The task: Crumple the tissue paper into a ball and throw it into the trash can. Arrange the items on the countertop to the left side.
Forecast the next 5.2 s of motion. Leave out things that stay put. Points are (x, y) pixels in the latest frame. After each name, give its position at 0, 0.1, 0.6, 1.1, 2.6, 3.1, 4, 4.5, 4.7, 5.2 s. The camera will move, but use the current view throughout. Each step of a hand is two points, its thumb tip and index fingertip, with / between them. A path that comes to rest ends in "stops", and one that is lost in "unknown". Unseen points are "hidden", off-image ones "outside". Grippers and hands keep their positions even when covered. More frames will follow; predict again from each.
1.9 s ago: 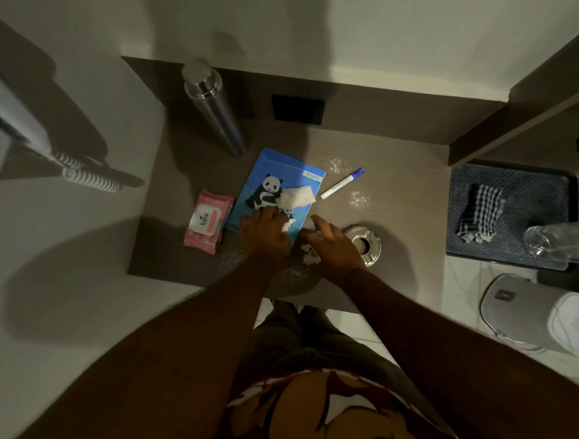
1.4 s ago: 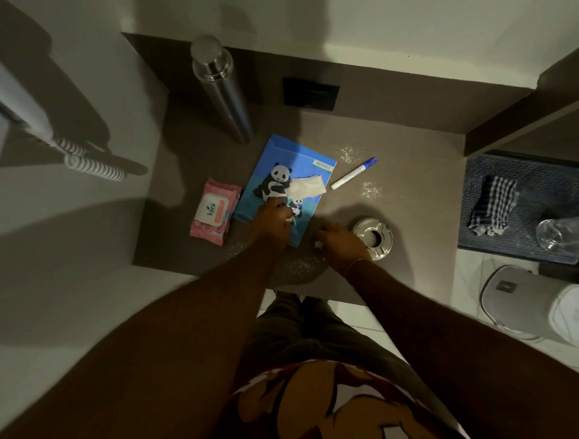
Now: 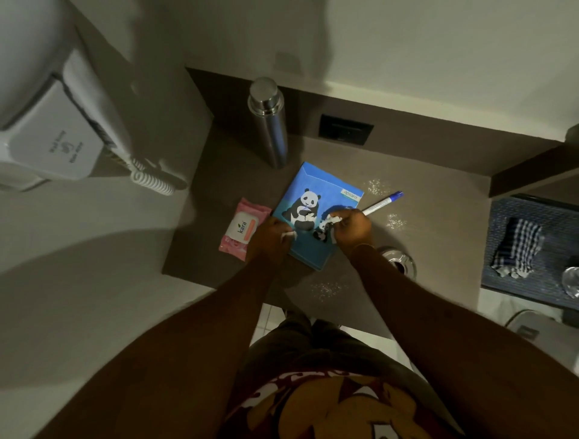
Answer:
crumpled white tissue: (333, 220) (324, 215) (305, 229) (337, 221) outside outside hidden hidden hidden hidden
flat white tissue piece: (331, 220) (323, 215) (305, 229) hidden hidden hidden hidden hidden hidden hidden
left hand: (291, 232)/(290, 234) (291, 230)/(289, 231) (273, 240)/(274, 239) (327, 214)/(330, 208) (468, 402)/(496, 383) (470, 418)/(485, 400) (522, 418)/(539, 395) (503, 381)/(506, 339) (458, 356)/(459, 316) (329, 267)/(322, 232)
right hand: (338, 224)/(332, 217) (331, 220)/(321, 211) (306, 226)/(303, 221) (333, 211)/(324, 205) (528, 438)/outside (523, 433)/outside (533, 430)/(558, 427) (537, 392)/(567, 371) (497, 369)/(524, 344) (387, 279)/(412, 251)

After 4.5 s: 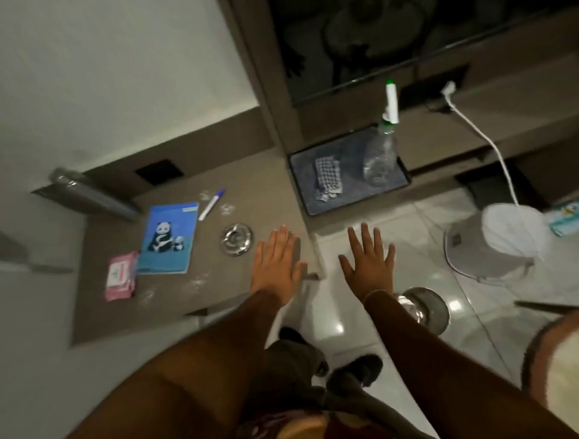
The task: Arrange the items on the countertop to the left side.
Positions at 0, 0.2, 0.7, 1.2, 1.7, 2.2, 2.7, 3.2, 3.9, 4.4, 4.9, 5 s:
pink wet wipes pack: (120, 276) (120, 276) (120, 276) (120, 276) (120, 276) (120, 276) (126, 270) (128, 268) (105, 269) (99, 281) (99, 290) (101, 291)
round steel ashtray: (237, 239) (237, 239) (237, 239) (237, 239) (237, 239) (236, 239) (230, 236) (222, 235) stops
left hand: (299, 259)/(289, 231) (266, 262)/(254, 235) (167, 258)/(153, 238) (145, 264)/(127, 247) (149, 260)/(134, 237) (143, 273)/(135, 250) (131, 276)/(109, 260) (129, 272)/(106, 264) (108, 271)/(85, 267) (100, 287)/(80, 283) (97, 296)/(77, 295) (97, 299)/(80, 298)
right hand: (343, 255)/(353, 229) (307, 256)/(315, 229) (211, 243)/(217, 215) (200, 243)/(207, 211) (199, 247)/(205, 210) (218, 258)/(220, 220) (213, 254)/(217, 224) (208, 254)/(211, 225) (210, 256)/(214, 227) (160, 247)/(179, 230) (159, 246)/(191, 230) (162, 246)/(191, 234)

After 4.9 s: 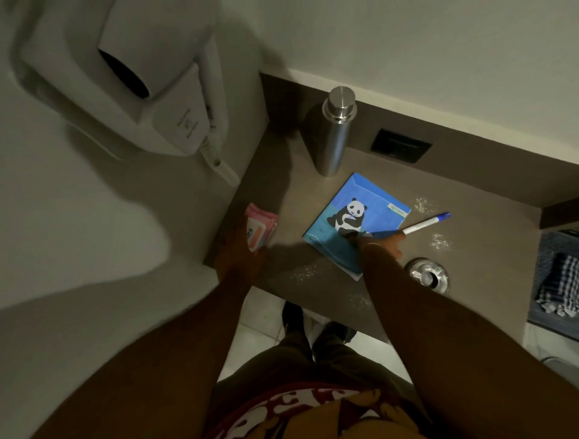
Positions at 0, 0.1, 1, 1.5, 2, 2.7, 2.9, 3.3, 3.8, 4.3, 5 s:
pink wet wipes pack: (257, 228) (258, 229) (239, 224) (228, 227) (239, 219) (254, 205) (253, 205) (247, 208) stops
blue panda notebook: (356, 224) (358, 224) (328, 210) (278, 207) (266, 200) (266, 207) stops
steel flask: (336, 132) (336, 132) (336, 132) (336, 132) (336, 132) (333, 130) (327, 128) (277, 111) stops
white marker with blue cap: (426, 223) (426, 223) (426, 223) (426, 223) (426, 223) (426, 223) (426, 223) (426, 223) (426, 223) (434, 223) (270, 225)
round steel ashtray: (427, 277) (427, 277) (427, 277) (427, 277) (427, 277) (427, 277) (427, 277) (427, 277) (427, 277) (425, 277) (339, 191)
left hand: (266, 246)/(243, 225) (265, 249)/(243, 230) (251, 245)/(221, 222) (237, 248)/(207, 226) (246, 238)/(221, 214) (260, 219)/(243, 196) (259, 228)/(238, 204) (266, 244)/(247, 214) (327, 233)/(324, 210) (422, 234)/(420, 226) (268, 235)/(258, 234)
right hand: (352, 235)/(389, 238) (355, 237)/(384, 241) (334, 219)/(338, 217) (283, 213)/(290, 209) (268, 216)/(276, 218) (315, 149)/(349, 128) (307, 145)/(332, 130) (271, 140)/(285, 121) (420, 240)/(431, 235) (404, 292)/(428, 260) (320, 208)/(339, 179)

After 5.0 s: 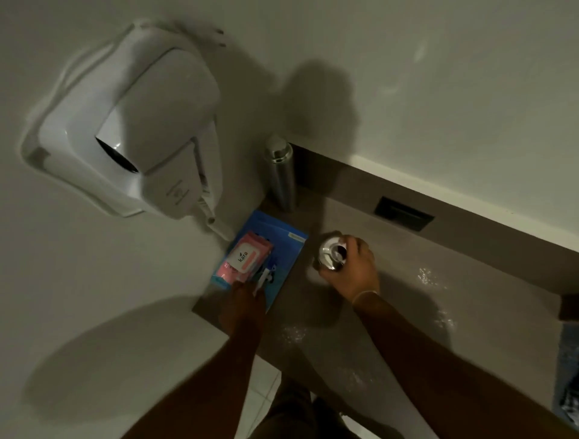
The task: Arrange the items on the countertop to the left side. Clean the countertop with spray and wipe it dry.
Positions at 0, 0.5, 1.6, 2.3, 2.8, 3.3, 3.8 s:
round steel ashtray: (337, 253) (316, 211) (323, 214) stops
left hand: (260, 290)/(250, 287) (263, 278)/(261, 275) (380, 310)/(375, 279) outside/(529, 414) (463, 415)/(457, 368) (359, 385)/(352, 351) (326, 366)/(321, 331)
right hand: (315, 269)/(338, 241) (305, 219)/(323, 209) (416, 323)/(444, 298) outside unknown

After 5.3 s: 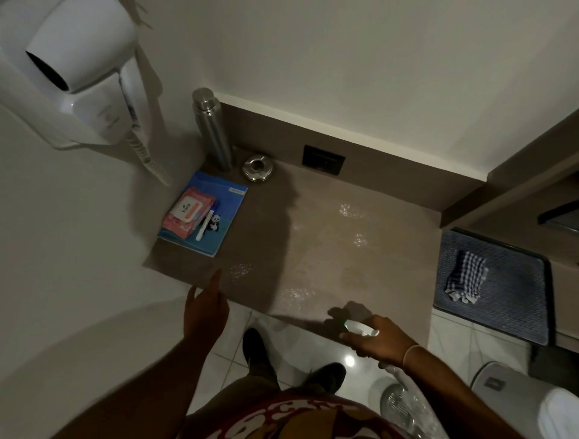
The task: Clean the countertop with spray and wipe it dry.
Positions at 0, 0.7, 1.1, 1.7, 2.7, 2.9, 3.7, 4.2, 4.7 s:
clear spray bottle: (403, 385) (437, 396) (450, 410) (554, 330) (522, 295) stops
checkered cloth: (466, 277) (466, 277) (466, 277) (466, 277) (466, 277) (466, 277) (473, 266) (388, 255) (387, 226)
left hand: (217, 295)/(216, 269) (241, 274)/(245, 257) (269, 270)/(273, 258) (318, 276)/(313, 262) (339, 277)/(331, 261) (329, 274)/(323, 258) (256, 292)/(256, 273) (224, 264)/(218, 241) (216, 253)/(216, 232)
right hand: (341, 333)/(353, 338) (417, 313)/(418, 328) (443, 319)/(438, 335) outside outside (506, 299)/(514, 297) (475, 273)/(482, 264) (370, 272)/(379, 252) (369, 223)/(385, 213)

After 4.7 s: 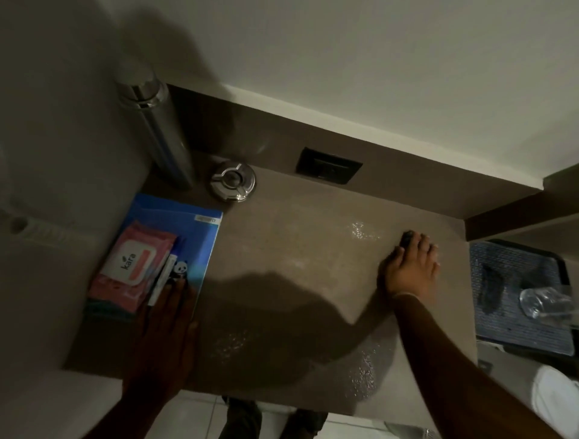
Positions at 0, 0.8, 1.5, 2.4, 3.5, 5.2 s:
checkered cloth: (412, 244) (437, 254) (270, 239) (252, 268) (325, 235) (445, 292)
right hand: (394, 246)/(410, 230) (430, 268)/(441, 253) (248, 268)/(251, 233) (226, 312)/(228, 278) (313, 253)/(321, 229) (428, 285)/(446, 274)

